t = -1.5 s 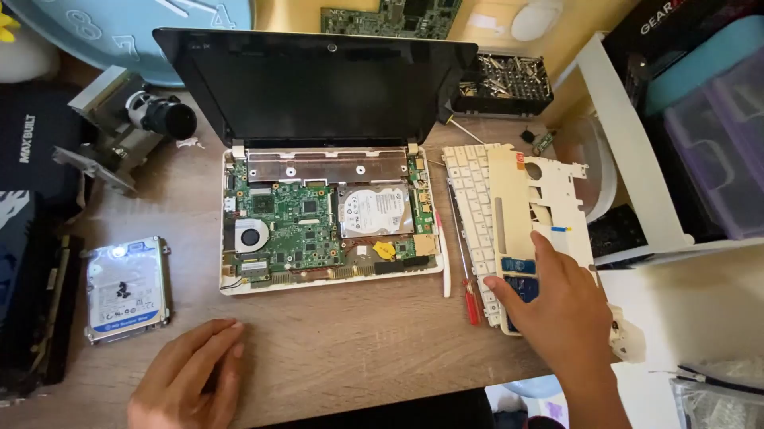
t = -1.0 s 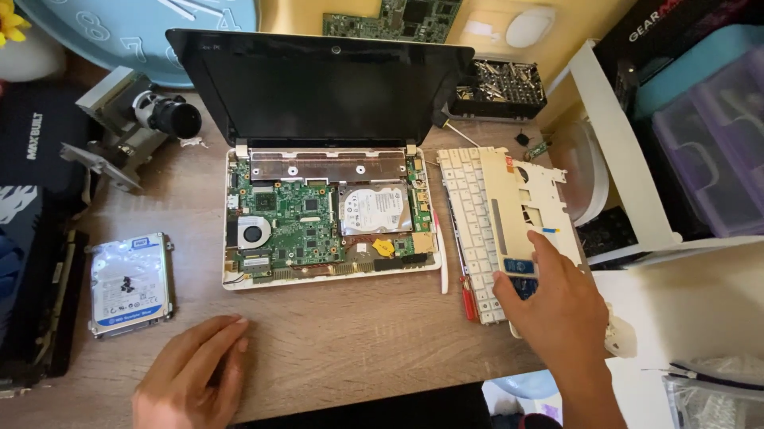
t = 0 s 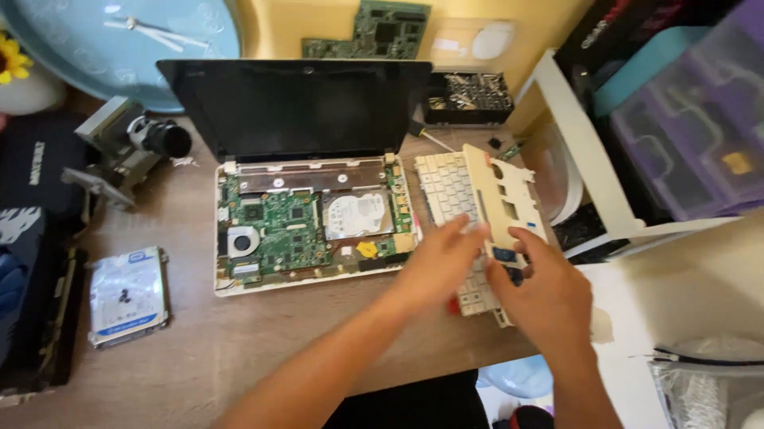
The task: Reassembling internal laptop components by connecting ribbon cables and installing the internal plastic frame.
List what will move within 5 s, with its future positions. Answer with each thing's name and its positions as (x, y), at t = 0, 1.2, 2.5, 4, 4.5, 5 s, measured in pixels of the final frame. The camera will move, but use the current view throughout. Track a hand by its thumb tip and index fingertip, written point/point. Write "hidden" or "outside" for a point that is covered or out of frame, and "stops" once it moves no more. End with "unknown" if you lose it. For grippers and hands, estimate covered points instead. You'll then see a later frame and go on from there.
white plastic laptop palmrest frame: (507, 220) (234, 209) hidden (493, 235) (488, 230) (481, 228)
left hand: (485, 224)/(467, 216) (226, 295)/(212, 258) unknown
right hand: (493, 265)/(509, 231) (578, 310)/(572, 279) (504, 344)/(475, 302) unknown

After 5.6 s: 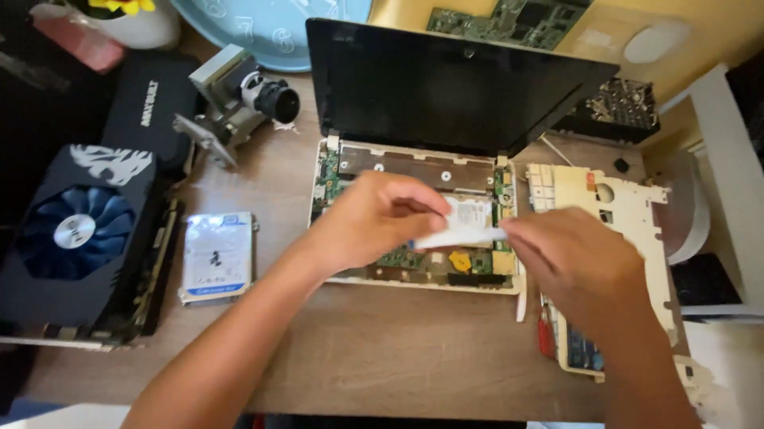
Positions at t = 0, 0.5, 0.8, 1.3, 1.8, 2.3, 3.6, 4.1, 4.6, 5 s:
white ribbon cable with blue ends: (460, 237) (475, 212) (485, 199) (480, 210) (484, 216) (496, 220) stops
left hand: (443, 224)/(451, 218) (499, 229)/(493, 190) (507, 207)/(516, 184) (482, 219)/(498, 200) (485, 217)/(489, 211) (497, 220)/(503, 214) stops
right hand: (508, 239)/(502, 229) (507, 210)/(498, 198) (529, 205)/(528, 179) (509, 220)/(518, 206) (508, 218)/(516, 203) (512, 223)/(516, 205) stops

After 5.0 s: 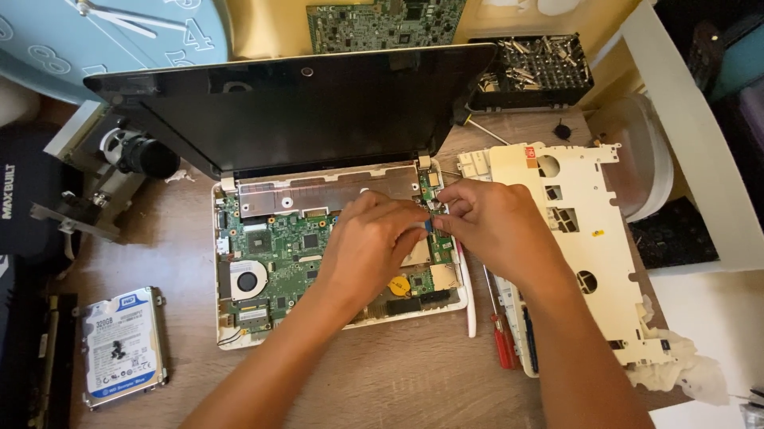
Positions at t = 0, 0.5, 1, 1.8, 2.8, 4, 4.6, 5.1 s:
white ribbon cable with blue ends: (421, 228) (424, 224) (425, 224) (401, 223) (358, 218) (346, 230) stops
left hand: (418, 229)/(427, 222) (416, 231)/(421, 218) (417, 231)/(421, 221) (396, 233)/(395, 200) (304, 241)/(327, 227) (310, 238)/(320, 235) stops
right hand: (442, 226)/(439, 202) (444, 228)/(437, 200) (438, 226)/(437, 206) (460, 212)/(447, 186) (359, 217)/(340, 205) (351, 241)/(335, 238) stops

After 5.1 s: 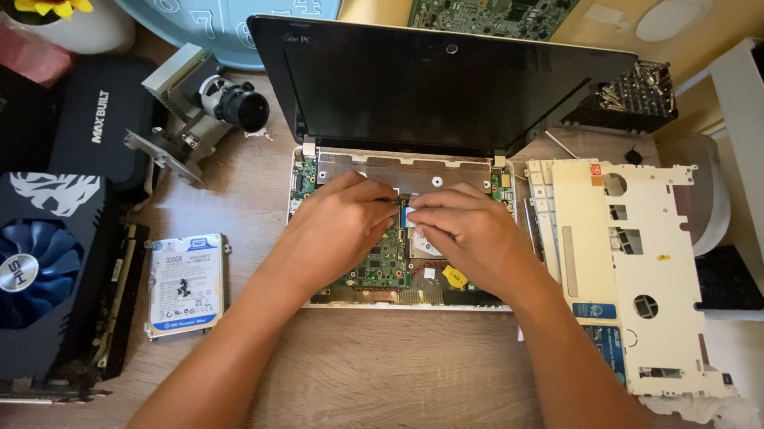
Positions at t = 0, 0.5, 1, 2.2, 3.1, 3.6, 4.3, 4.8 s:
white ribbon cable with blue ends: (413, 218) (413, 216) (414, 216) (412, 216) (449, 218) (421, 213) (427, 212) (417, 215)
left hand: (387, 217)/(395, 216) (385, 217)/(394, 216) (384, 217)/(393, 214) (384, 215)/(390, 217) (362, 222)/(404, 212) (377, 216)/(401, 212) stops
right hand: (422, 225)/(407, 219) (420, 225)/(406, 222) (429, 225)/(418, 226) (427, 229)/(407, 227) (528, 183)/(500, 167) (426, 233)/(413, 219) (425, 223)/(409, 223) (434, 217)/(409, 217)

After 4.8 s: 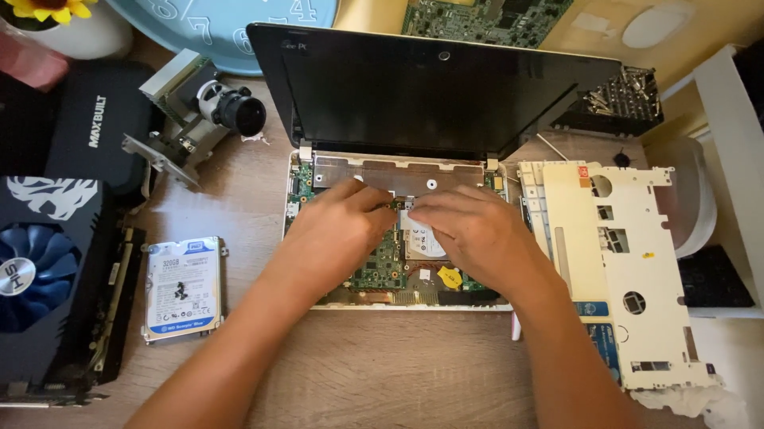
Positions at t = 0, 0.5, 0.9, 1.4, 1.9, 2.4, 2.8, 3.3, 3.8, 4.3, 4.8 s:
white ribbon cable with blue ends: (414, 218) (416, 220) (446, 223) stops
metal projector lens assembly: (195, 116) (195, 116) (195, 116) (195, 116) (195, 116) (195, 116) (197, 118) (198, 117) (201, 116) (203, 136) (194, 145)
small strip of tape: hidden hidden hidden hidden hidden hidden hidden hidden hidden (141, 200) (40, 142)
left hand: (378, 222)/(388, 220) (381, 222)/(396, 220) (374, 230)/(375, 232) (215, 209)/(199, 220) (172, 225)/(171, 214) (169, 222)/(167, 212) (101, 178)/(99, 178) (117, 188)/(123, 191) (114, 201)/(118, 208) (92, 201)/(58, 267) outside
right hand: (431, 219)/(406, 220) (437, 218)/(407, 216) (546, 175)/(514, 170) (515, 196)/(483, 191) (500, 211)/(471, 201) (500, 209)/(473, 201) (498, 208)/(473, 198) (497, 209)/(471, 198) (500, 207)/(472, 197) (487, 215)/(464, 206) (480, 217)/(456, 206)

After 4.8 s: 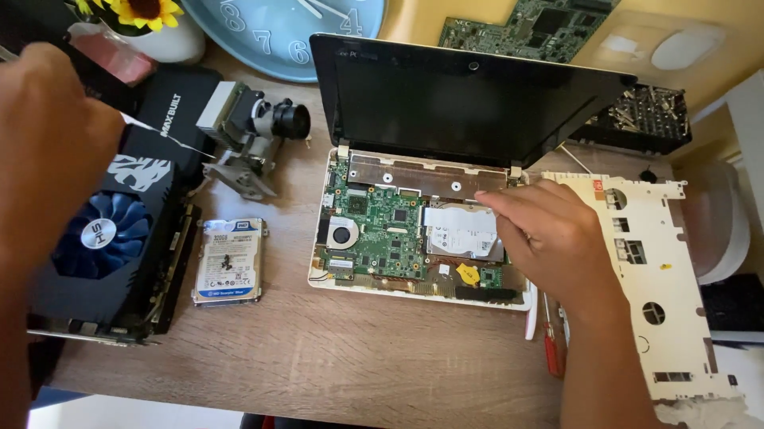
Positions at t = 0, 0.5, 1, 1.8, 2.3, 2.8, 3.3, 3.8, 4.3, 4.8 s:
metal projector lens assembly: (251, 135) (262, 125) (265, 113) stops
small strip of tape: (135, 122) hidden hidden hidden (402, 241) (493, 218) (505, 227) (499, 233) stops
left hand: (83, 101)/(72, 111) (240, 162)/(247, 143) (193, 168)/(202, 167) (226, 184)/(195, 168) (361, 251)/(350, 244) (449, 226)/(446, 219) (485, 232)/(504, 222) (470, 247)/(486, 238) (480, 240)/(486, 240) (481, 238)/(489, 239)
right hand: (498, 209)/(477, 197) (495, 208)/(475, 196) (501, 209)/(480, 195) (501, 206)/(484, 195) (467, 239)/(462, 199) (515, 229)/(511, 217) (542, 217)/(534, 198) (513, 237)/(527, 214) (508, 240)/(528, 226) (515, 237)/(529, 227)

